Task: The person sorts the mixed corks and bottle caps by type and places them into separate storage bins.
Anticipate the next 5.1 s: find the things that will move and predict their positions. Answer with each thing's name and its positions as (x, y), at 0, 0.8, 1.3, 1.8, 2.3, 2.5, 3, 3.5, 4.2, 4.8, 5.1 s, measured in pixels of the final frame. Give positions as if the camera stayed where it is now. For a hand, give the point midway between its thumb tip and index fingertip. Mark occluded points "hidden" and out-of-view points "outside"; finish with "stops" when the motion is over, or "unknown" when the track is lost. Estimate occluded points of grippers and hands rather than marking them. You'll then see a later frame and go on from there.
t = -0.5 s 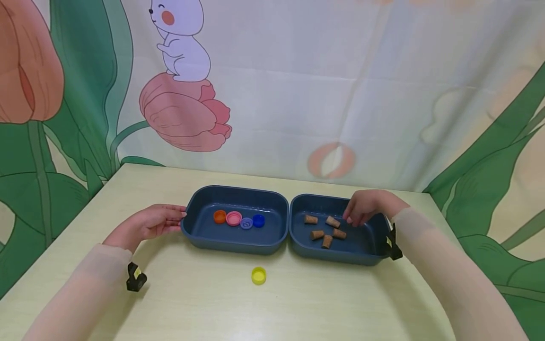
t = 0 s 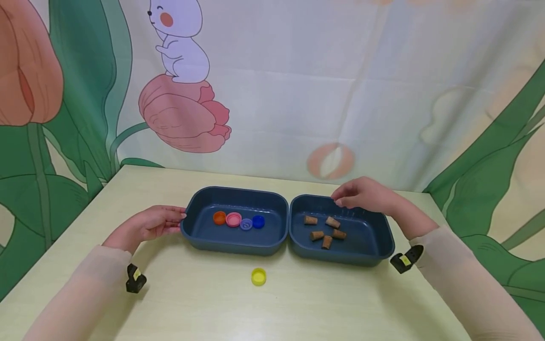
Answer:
yellow bottle cap: (259, 277) (259, 277) (259, 277) (259, 277) (259, 276) (259, 276) (258, 278) (259, 265) (247, 219) (234, 212) (230, 215)
right hand: (321, 197) (283, 240) (262, 259) (255, 263) (255, 265) (254, 265) (254, 266) (254, 254) (243, 215) (232, 208) (229, 211)

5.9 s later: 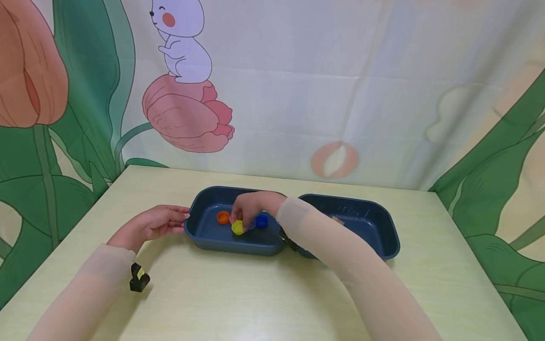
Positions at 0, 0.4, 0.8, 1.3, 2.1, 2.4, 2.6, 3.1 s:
right hand: (236, 220) (234, 224) (234, 226) (236, 226) (242, 210) (250, 207) (265, 209) (300, 232)

